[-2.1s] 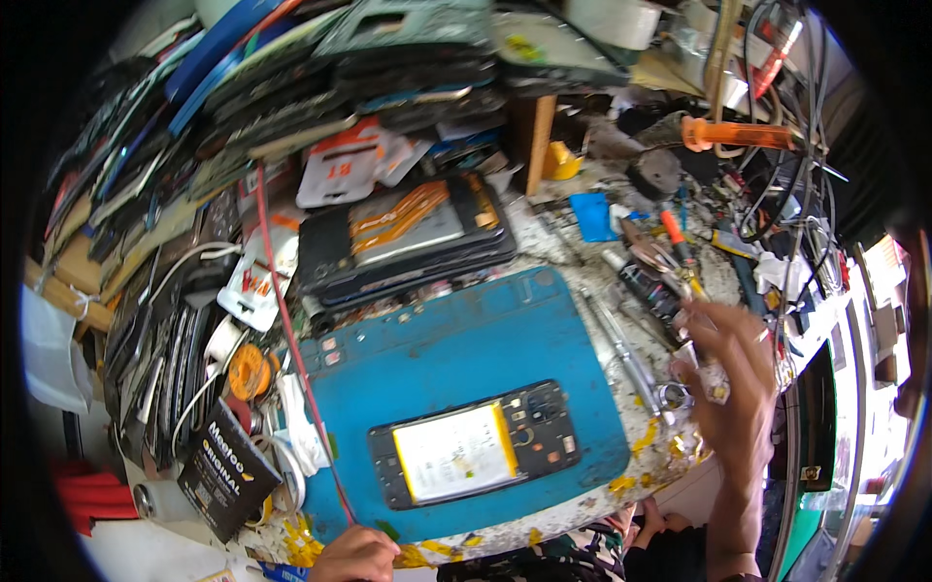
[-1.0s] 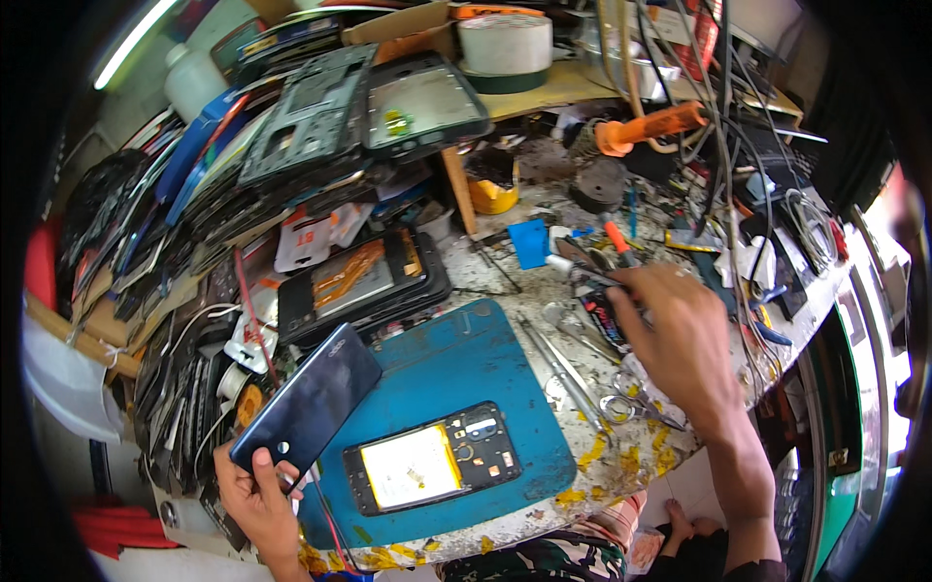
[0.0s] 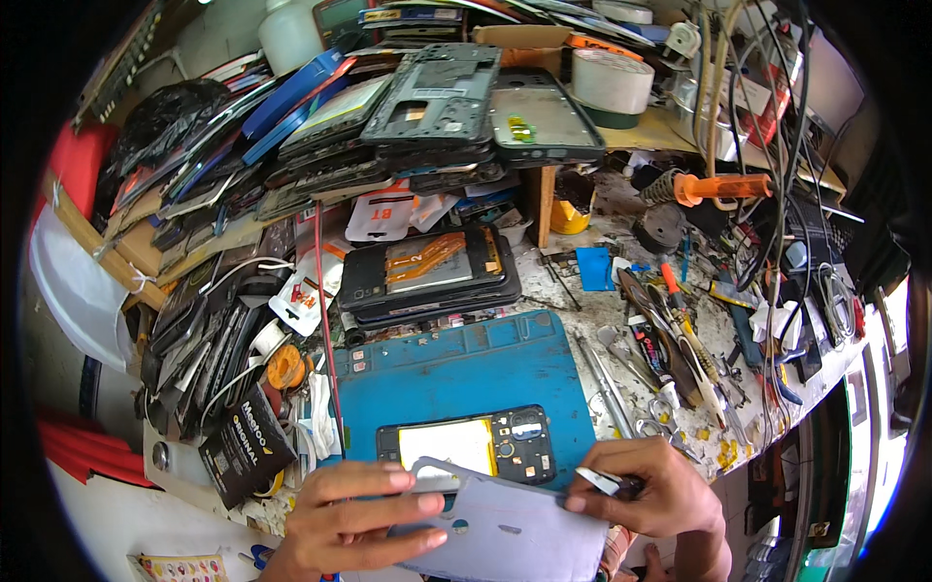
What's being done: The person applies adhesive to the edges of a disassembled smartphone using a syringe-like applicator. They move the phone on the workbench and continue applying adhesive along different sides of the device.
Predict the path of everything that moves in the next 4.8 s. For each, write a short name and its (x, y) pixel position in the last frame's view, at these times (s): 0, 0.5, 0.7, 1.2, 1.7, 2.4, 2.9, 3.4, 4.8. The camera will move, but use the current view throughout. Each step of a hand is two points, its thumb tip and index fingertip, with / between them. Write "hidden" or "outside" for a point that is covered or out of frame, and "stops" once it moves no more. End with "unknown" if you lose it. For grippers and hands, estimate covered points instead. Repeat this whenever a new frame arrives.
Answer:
grey-blue phone back cover: (507, 530) (621, 379) stops
black adhesive tube: (612, 485) (597, 525) (586, 549) (521, 554) (540, 547) (459, 562) (380, 457) (383, 536) hidden
small white tube cap: (662, 508) (562, 540) (514, 549) (473, 546) (464, 546) (382, 537) (340, 528) hidden (342, 498)
left hand: (425, 520)/(440, 533) (435, 529)/(428, 513) outside/(537, 553) (491, 557)/(510, 536) (491, 569)/(495, 541) outside/(473, 566) (414, 531)/(394, 506) (377, 542)/(378, 535) (388, 534)/(403, 474)
right hand: (576, 501)/(577, 481) (727, 374)/(720, 366) (648, 549)/(564, 508) outside/(526, 550) outside/(524, 536) outside/(464, 553) (417, 457)/(449, 439) outside/(408, 567) (436, 505)/(415, 422)

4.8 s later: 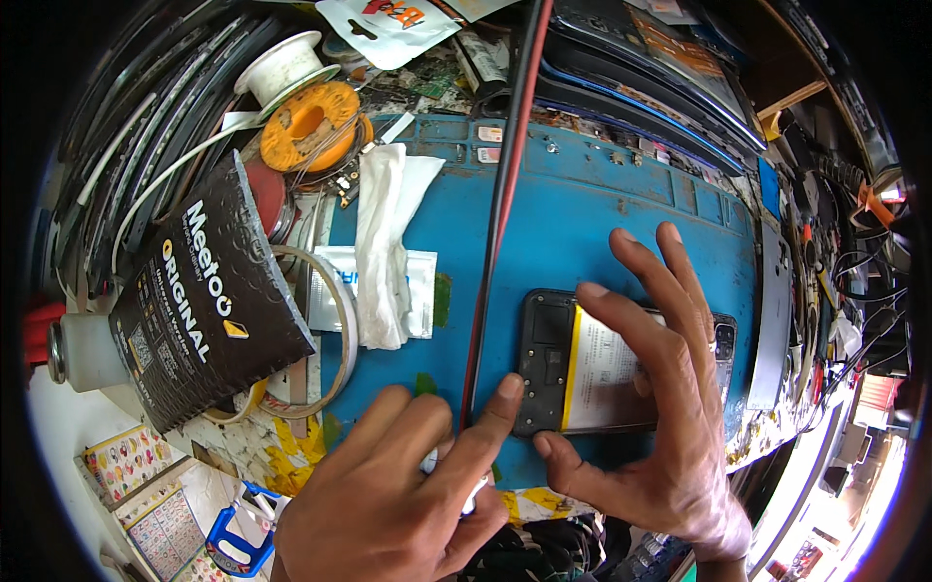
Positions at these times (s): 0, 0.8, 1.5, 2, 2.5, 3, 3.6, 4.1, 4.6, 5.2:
black adhesive tube: hidden hidden hidden (688, 574) (726, 360) (651, 394) (625, 414) (623, 412) stops
small white tube cap: (454, 480) (444, 477) (464, 572) hidden hidden hidden hidden hidden hidden hidden
left hand: (453, 481)/(513, 381) (458, 480)/(512, 387) outside/(571, 553) outside/(557, 494) (400, 551)/(421, 457) (510, 509)/(510, 453) (510, 513)/(518, 453) (509, 503)/(513, 444) (505, 505)/(514, 446) (499, 512)/(509, 450)
right hand: (549, 437)/(591, 295) (553, 453)/(572, 348) outside outside/(618, 562) (751, 360)/(657, 339) (619, 412)/(590, 375) (629, 475)/(581, 387) (593, 450)/(571, 390) (590, 447)/(570, 390) (590, 445)/(568, 377)

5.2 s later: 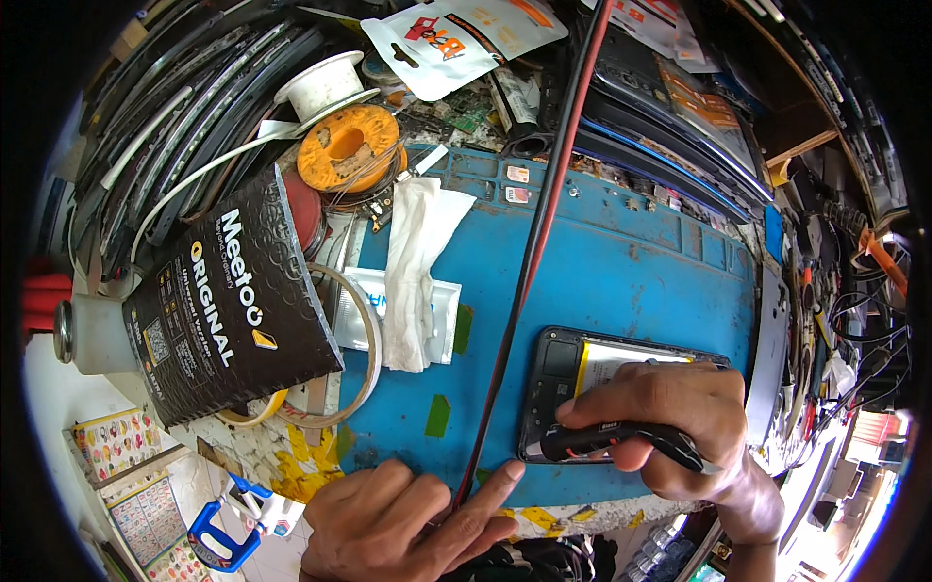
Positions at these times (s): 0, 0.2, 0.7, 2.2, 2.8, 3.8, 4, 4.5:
black adhesive tube: (622, 435) (623, 431) (624, 435) (635, 406) (629, 414) (632, 414) (633, 396) (634, 397)
left hand: (497, 528)/(511, 471) (504, 524)/(512, 469) (511, 525)/(508, 469) (509, 514)/(493, 456) stops
right hand: (588, 469)/(574, 407) (597, 461)/(577, 403) (607, 471)/(581, 409) (604, 437)/(591, 383) (614, 420)/(596, 389) (609, 425)/(594, 387) (610, 413)/(596, 381) (602, 424)/(591, 370)

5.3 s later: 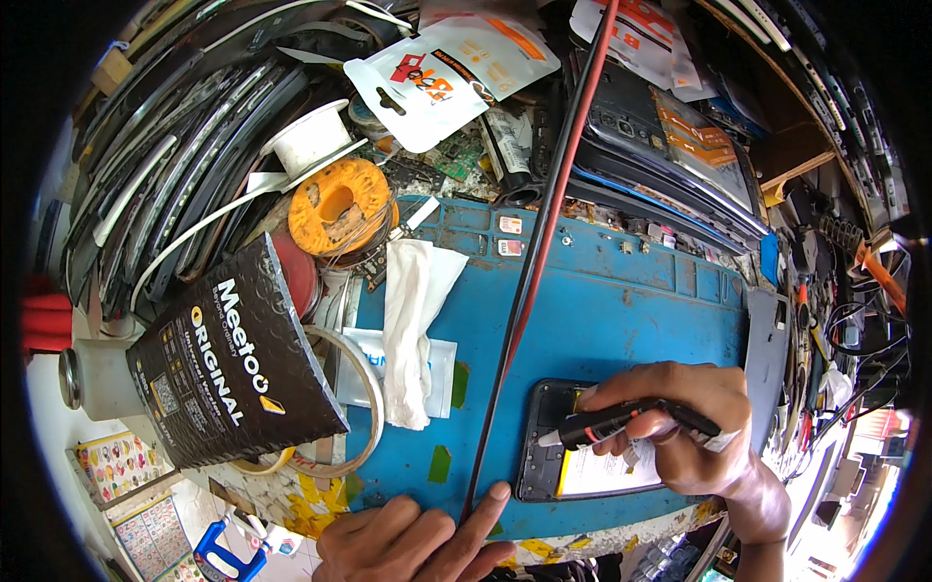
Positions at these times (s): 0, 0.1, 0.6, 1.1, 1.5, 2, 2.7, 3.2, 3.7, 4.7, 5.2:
black adhesive tube: (636, 418) (636, 420) (633, 416) (634, 405) (635, 400) (636, 401) (639, 384) (639, 380) (641, 374) (643, 367) (647, 364)
right hand: (614, 430)/(591, 398) (611, 432)/(589, 400) (604, 437)/(587, 396) (625, 418)/(589, 386) (623, 414)/(592, 379) (631, 409)/(592, 374) (644, 380)/(602, 367) (648, 369)/(602, 361) (652, 363)/(604, 357) (651, 353)/(608, 345) (654, 349)/(611, 343)

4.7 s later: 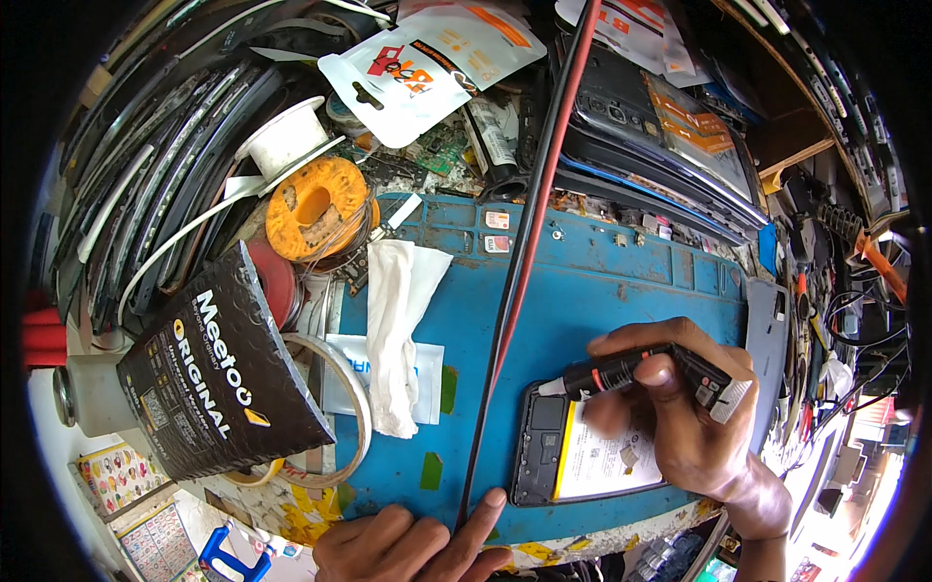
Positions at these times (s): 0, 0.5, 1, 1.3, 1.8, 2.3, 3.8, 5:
right hand: (649, 353)/(603, 344) (651, 349)/(606, 341) (653, 349)/(608, 341) (655, 347)/(608, 339) (658, 350)/(612, 342) (653, 354)/(617, 346) (750, 476)/(774, 451) (778, 432)/(790, 416)

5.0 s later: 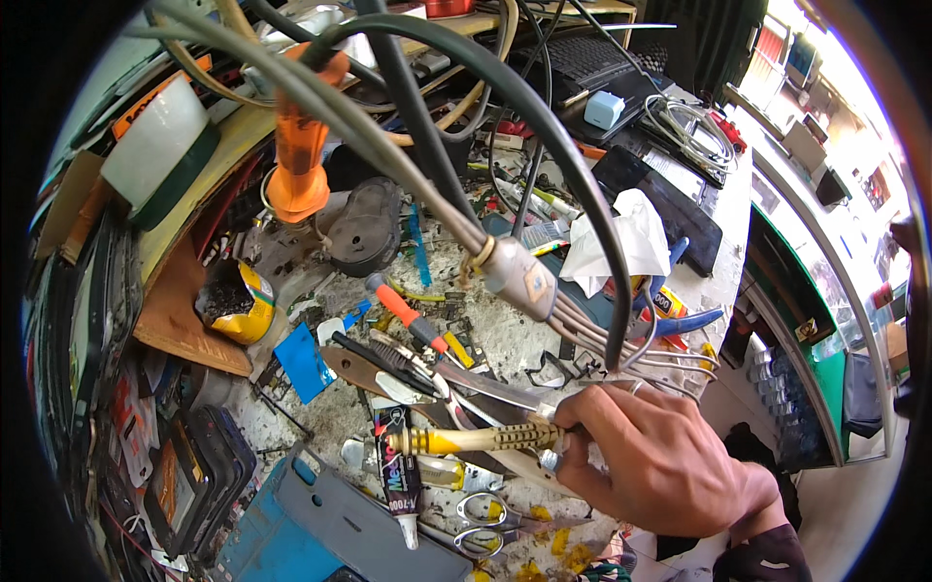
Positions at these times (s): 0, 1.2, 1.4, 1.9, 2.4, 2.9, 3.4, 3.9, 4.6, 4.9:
beige-handled craft knife: (473, 438) hidden hidden (553, 360) (557, 378) outside outside outside outside outside
right hand: (573, 453)/(572, 417) (498, 571)/(491, 571) (538, 541)/(548, 555) (574, 390)/(564, 391) (544, 390)/(592, 337) outside/(444, 550) outside outside outside outside

